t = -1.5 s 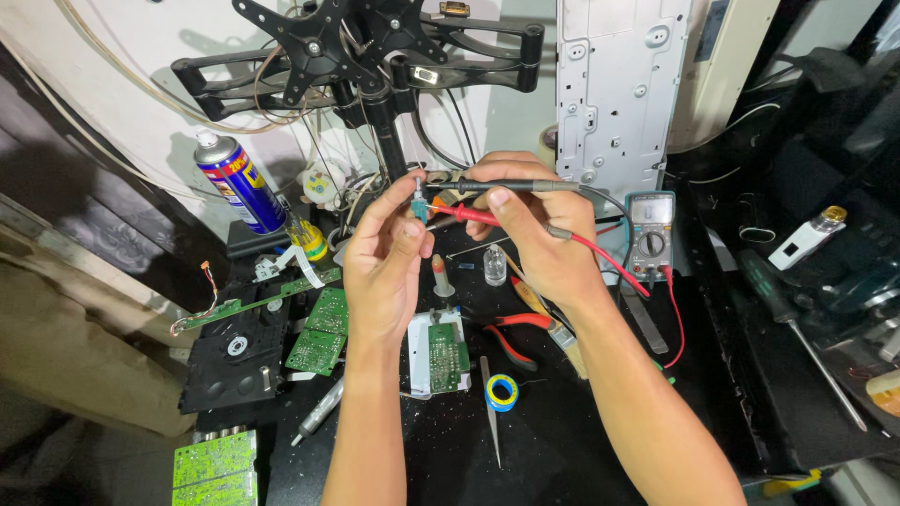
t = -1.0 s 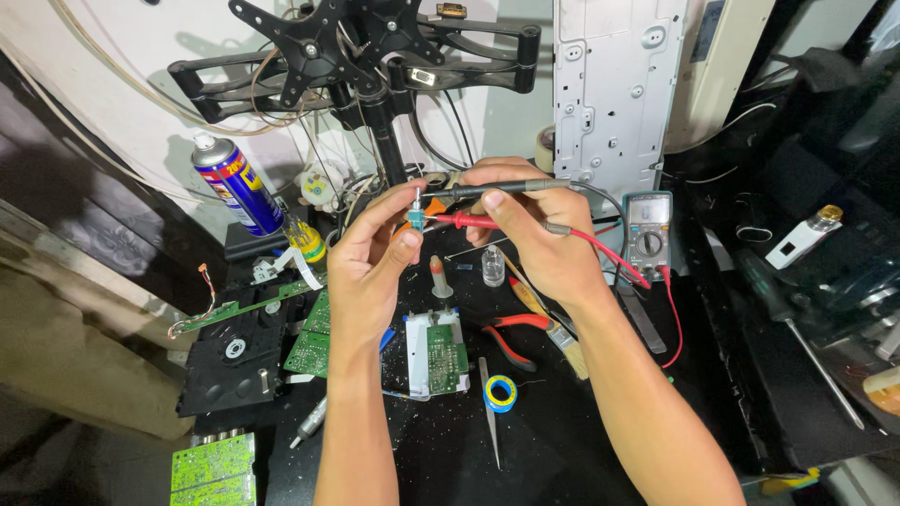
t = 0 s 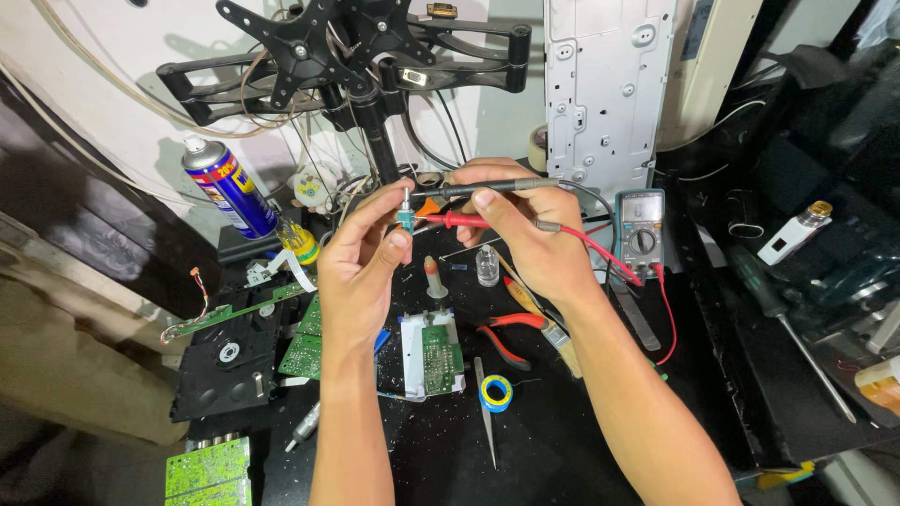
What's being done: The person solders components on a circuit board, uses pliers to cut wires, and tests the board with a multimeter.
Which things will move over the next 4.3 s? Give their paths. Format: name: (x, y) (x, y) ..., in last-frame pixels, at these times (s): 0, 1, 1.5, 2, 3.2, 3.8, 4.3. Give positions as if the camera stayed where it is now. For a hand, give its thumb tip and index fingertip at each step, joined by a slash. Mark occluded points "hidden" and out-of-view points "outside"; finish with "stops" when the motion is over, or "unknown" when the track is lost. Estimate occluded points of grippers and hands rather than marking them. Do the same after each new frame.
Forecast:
small teal potentiometer: (405, 216) (407, 221) (382, 206) (397, 226) (388, 219) stops
red multimeter probe: (475, 221) (476, 223) (468, 220) (467, 226) (474, 223) (455, 224) (457, 225)
black multimeter probe: (487, 187) (488, 188) (487, 190) (482, 194) (487, 190) (468, 191) (472, 190)
left hand: (403, 233)/(400, 196) (407, 238)/(401, 202) (360, 222)/(373, 197) (368, 228)/(400, 212) (365, 227)/(392, 200) (369, 225)/(372, 189) (372, 233)/(371, 190)

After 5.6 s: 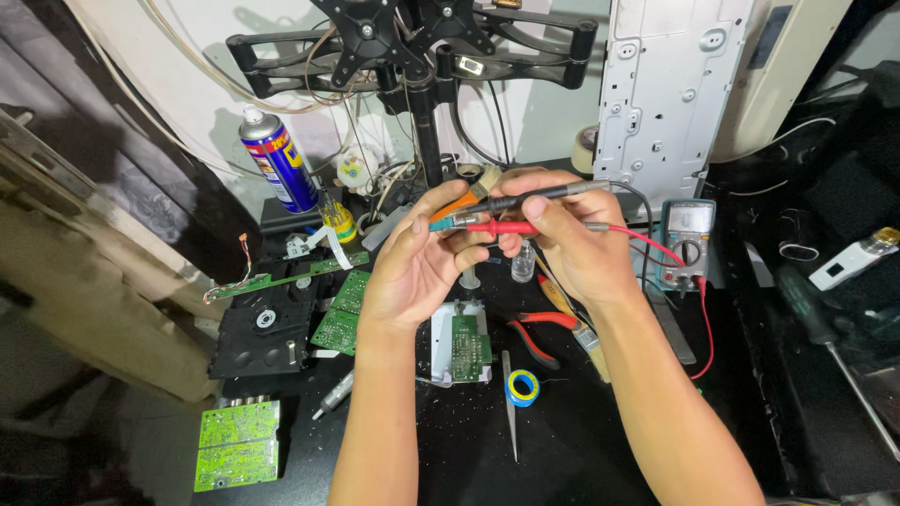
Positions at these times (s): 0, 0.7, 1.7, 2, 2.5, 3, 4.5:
left hand: (419, 219)/(462, 185) (419, 220)/(459, 190) (424, 222)/(464, 211) (425, 228)/(463, 215) (427, 232)/(464, 216) (426, 233)/(464, 211) (424, 236)/(461, 209)

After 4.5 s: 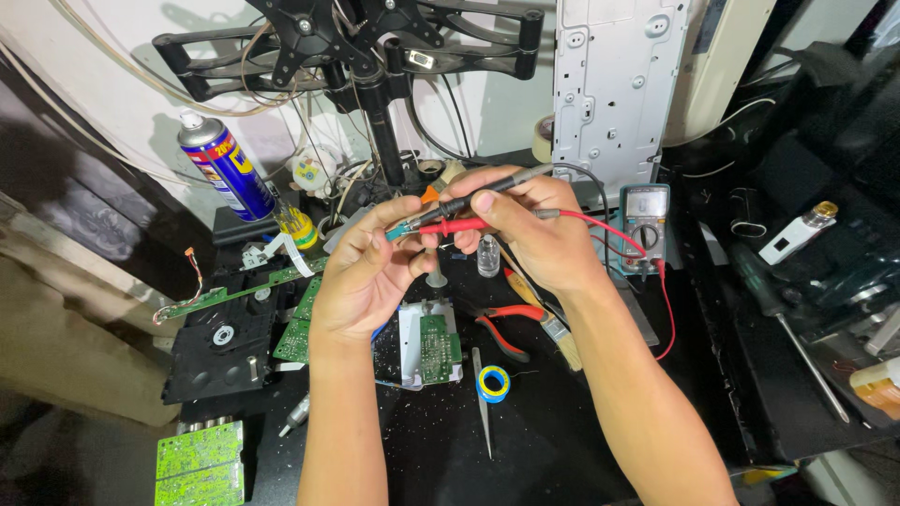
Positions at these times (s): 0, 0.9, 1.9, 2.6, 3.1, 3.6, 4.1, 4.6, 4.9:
left hand: (376, 236)/(414, 205) (373, 236)/(414, 212) (372, 238)/(424, 216) (377, 239)/(429, 223) (378, 240)/(428, 221) (380, 244)/(423, 219) (381, 245)/(422, 212) stops

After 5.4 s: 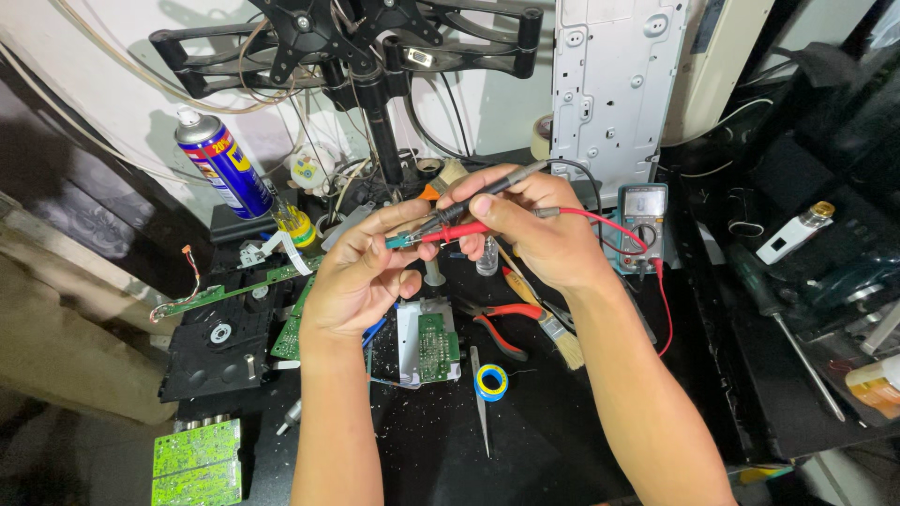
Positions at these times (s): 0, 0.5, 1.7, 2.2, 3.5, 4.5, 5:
small teal potentiometer: (398, 242) (398, 243) (423, 216) hidden (422, 209) (413, 201) (416, 204)
red multimeter probe: (471, 228) (471, 229) (472, 221) (457, 211) (490, 209) (479, 208) (480, 208)
black multimeter probe: (487, 193) (487, 193) (486, 188) (453, 163) (508, 163) (495, 168) (497, 169)
left hand: (376, 240)/(420, 207) (376, 243)/(419, 205) (416, 218)/(434, 207) (402, 202)/(416, 202) (388, 205)/(419, 201) (386, 198)/(405, 200) (388, 200)/(408, 194)
right hand: (475, 203)/(454, 199) (475, 203)/(455, 201) (477, 199)/(464, 192) (473, 190)/(462, 141) (497, 176)/(484, 160) (480, 176)/(471, 161) (483, 179)/(471, 167)

